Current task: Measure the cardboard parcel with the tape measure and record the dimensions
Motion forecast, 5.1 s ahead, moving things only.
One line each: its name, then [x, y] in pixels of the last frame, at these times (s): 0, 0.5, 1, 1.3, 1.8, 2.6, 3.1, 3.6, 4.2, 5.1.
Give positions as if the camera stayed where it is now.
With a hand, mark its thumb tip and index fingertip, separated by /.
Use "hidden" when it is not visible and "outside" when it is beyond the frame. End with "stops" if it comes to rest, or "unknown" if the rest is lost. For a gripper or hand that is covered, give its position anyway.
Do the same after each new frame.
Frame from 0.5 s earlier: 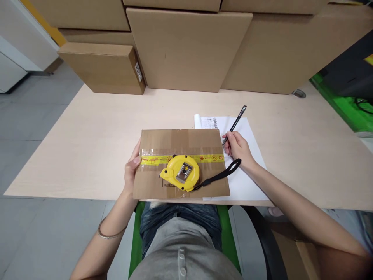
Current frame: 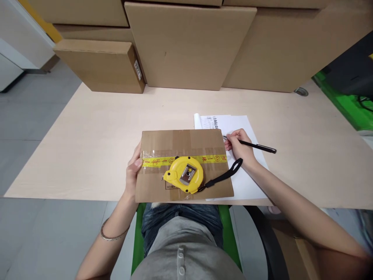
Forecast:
black pen: [252, 145] [240, 163] [228, 156] [257, 150] [253, 148] stops
right hand: [225, 134]/[232, 136] [219, 148]/[227, 151] [214, 149]/[222, 149] [226, 139]/[228, 145] [218, 152]/[226, 152] stops

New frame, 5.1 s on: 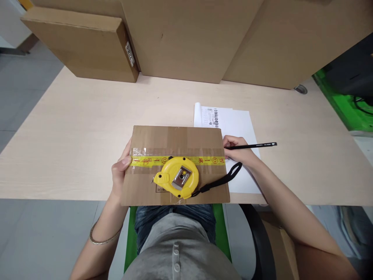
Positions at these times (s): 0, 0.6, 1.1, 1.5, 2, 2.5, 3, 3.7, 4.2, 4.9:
black pen: [252, 146] [255, 145] [254, 146] [254, 146] [252, 147] [253, 146] [254, 145] [252, 146] [249, 131] [227, 148]
left hand: [133, 154]/[141, 137] [132, 155]/[141, 139] [132, 155]/[140, 145] [132, 155]/[140, 136] [132, 155]/[141, 137] [132, 154]/[142, 139] [133, 155]/[140, 135] [132, 155]/[139, 145] [133, 155]/[139, 139] [133, 150]/[140, 129]
right hand: [215, 149]/[226, 151] [216, 149]/[226, 150] [215, 149]/[226, 150] [215, 149]/[226, 149] [215, 149]/[225, 150] [215, 150]/[226, 151] [215, 149]/[226, 150] [214, 150]/[226, 151] [222, 137]/[233, 147] [233, 127]/[237, 137]

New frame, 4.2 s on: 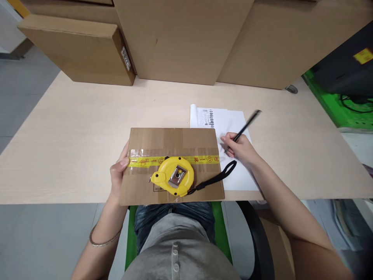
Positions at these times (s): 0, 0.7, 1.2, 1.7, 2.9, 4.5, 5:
yellow tape measure: [174, 176] [174, 176] [167, 172] [141, 165] [252, 156] hidden [261, 186]
black pen: [242, 131] [222, 148] stops
left hand: [131, 156]/[137, 141] [131, 151]/[138, 131] [131, 147]/[151, 139] [127, 153]/[145, 136] [131, 164]/[145, 146] [68, 138]/[127, 125] [116, 163]/[118, 146]
right hand: [218, 136]/[229, 146] [227, 127]/[231, 136] [157, 188]/[157, 160] [138, 178]/[111, 158] [250, 169]/[241, 146] unknown

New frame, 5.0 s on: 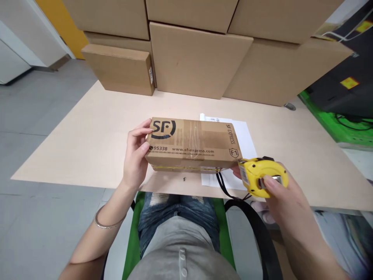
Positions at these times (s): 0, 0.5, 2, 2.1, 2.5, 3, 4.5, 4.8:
cardboard parcel with yellow tape: [194, 145] [192, 148] [191, 147] [191, 147] [192, 147] hidden hidden [198, 153]
yellow tape measure: [263, 176] [301, 151] [265, 142] [264, 142] [244, 135] [165, 131] [184, 108] [205, 114]
left hand: [151, 144]/[151, 134] [115, 125]/[150, 122] [150, 132]/[157, 129] stops
right hand: [259, 176]/[253, 173] [261, 175]/[252, 141] [248, 151]/[246, 136] [248, 151]/[246, 136] [229, 144]/[223, 130] [159, 133]/[145, 124] [173, 117]/[166, 105] [190, 124]/[184, 109]

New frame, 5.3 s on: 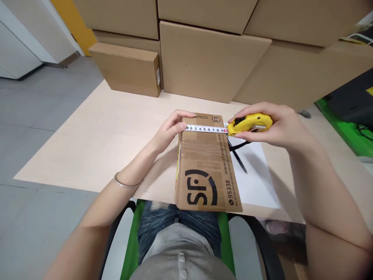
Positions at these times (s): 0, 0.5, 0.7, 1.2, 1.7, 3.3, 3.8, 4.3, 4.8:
cardboard parcel with yellow tape: [206, 162] [206, 161] [206, 163] [207, 157] [194, 163] hidden [192, 159] stops
yellow tape measure: [251, 124] [237, 121] [209, 122] [246, 116] [272, 137] [205, 164] stops
black pen: [238, 158] [238, 158] [238, 158] [238, 158] [238, 158] [238, 158] [239, 151] [264, 167] [263, 164]
left hand: [187, 125]/[192, 118] [187, 124]/[192, 117] [184, 122]/[191, 113] [176, 235]/[181, 208] [140, 148]/[169, 133] unknown
right hand: [233, 137]/[233, 119] [225, 136]/[221, 120] [193, 136]/[187, 116] [255, 99]/[231, 113] [269, 123]/[254, 131] [241, 145]/[238, 123] [239, 162]/[244, 172] [229, 162]/[236, 162] [226, 167]/[236, 166]

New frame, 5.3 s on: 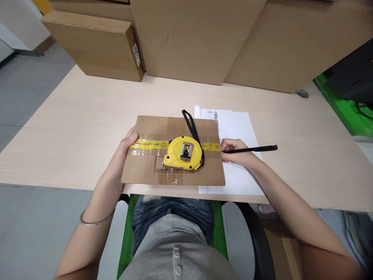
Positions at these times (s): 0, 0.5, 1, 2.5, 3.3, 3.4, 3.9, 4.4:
yellow tape measure: [184, 153] [184, 153] [184, 153] [184, 153] [184, 153] [184, 153] [170, 154] [145, 142]
black pen: [251, 149] [252, 150] [253, 149] [254, 149] [227, 143] [226, 145] hidden hidden
left hand: [136, 131]/[148, 129] [137, 132]/[147, 128] [138, 132]/[149, 128] [139, 132]/[149, 126] [141, 132]/[149, 117] [140, 132]/[145, 114] [118, 127]/[151, 125] [131, 136]/[149, 130]
right hand: [214, 156]/[224, 154] [213, 156]/[225, 154] [212, 156]/[225, 154] [215, 155]/[227, 155] [224, 143]/[235, 152] [227, 135]/[234, 133] [162, 171]/[157, 140] [139, 153]/[129, 135]

